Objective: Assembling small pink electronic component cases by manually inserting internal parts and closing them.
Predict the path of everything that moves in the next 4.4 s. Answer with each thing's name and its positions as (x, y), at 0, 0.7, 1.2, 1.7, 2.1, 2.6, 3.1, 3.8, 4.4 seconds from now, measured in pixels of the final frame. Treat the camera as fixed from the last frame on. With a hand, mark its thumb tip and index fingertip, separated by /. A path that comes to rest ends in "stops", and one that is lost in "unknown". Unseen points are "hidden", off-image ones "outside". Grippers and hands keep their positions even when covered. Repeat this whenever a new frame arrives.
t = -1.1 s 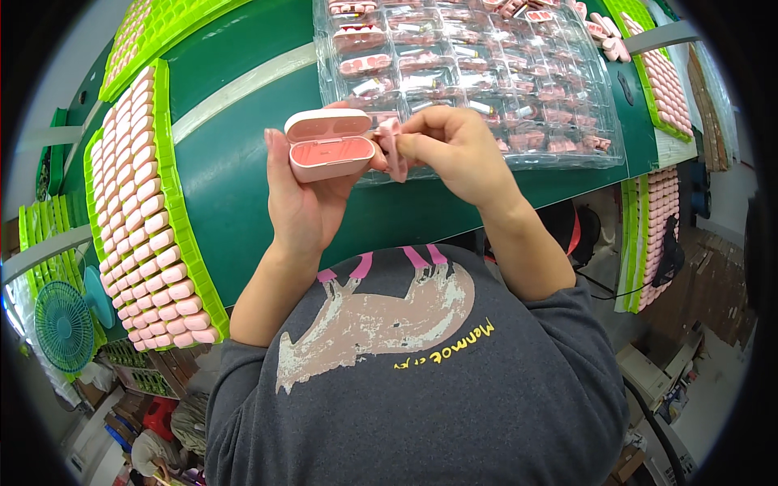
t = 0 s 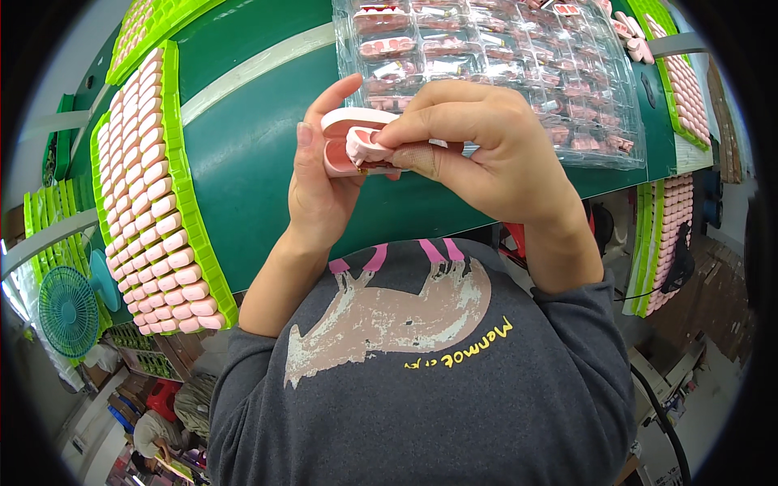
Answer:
pink earbud charging case: (353, 143) (346, 134) (380, 117) (398, 172) (389, 199) (399, 167) (371, 141) (370, 147) (360, 152)
pink inner tray insert: (370, 147) (340, 147) (381, 125) hidden hidden hidden (375, 144) hidden hidden
left hand: (283, 117)/(353, 81) (272, 121)/(353, 93) (362, 119)/(368, 116) (376, 184)/(368, 136) (361, 192)/(367, 153) (385, 202)/(379, 148) (372, 166)/(357, 145) (392, 166)/(372, 155) (380, 171)/(364, 163)
right hand: (403, 147)/(388, 134) (370, 180)/(354, 155) (409, 151)/(406, 141) (422, 168)/(395, 131) (419, 190)/(395, 153) (405, 179)/(392, 149) (425, 126)/(413, 93) (379, 162)/(374, 134) (367, 164)/(357, 142)

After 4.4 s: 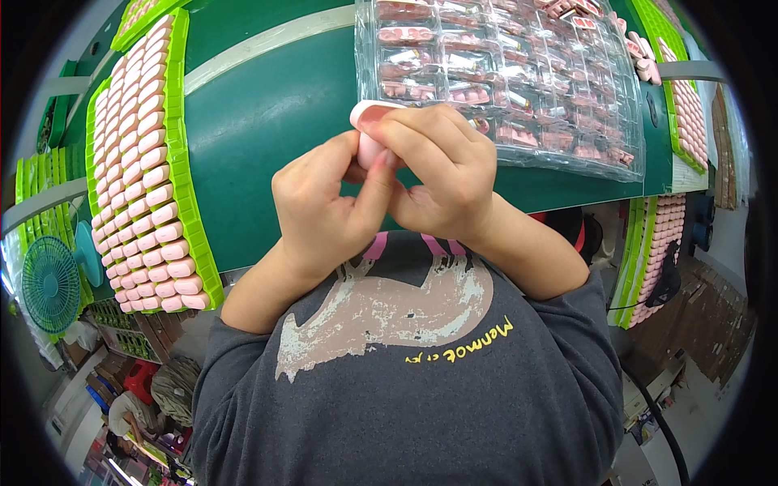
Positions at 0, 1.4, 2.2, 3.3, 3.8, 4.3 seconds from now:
pink earbud charging case: (374, 134) (340, 160) (229, 209) (257, 166) (250, 169) (259, 153)
left hand: (392, 156)/(376, 145) (352, 182)/(348, 147) (236, 215)/(227, 198) (256, 156)/(239, 143) (249, 164)/(233, 154) (258, 147)/(245, 135)
right hand: (380, 146)/(375, 121) (387, 173)/(378, 126) (298, 227)/(278, 207) (572, 344)/(619, 337) (491, 427)/(530, 375) unknown

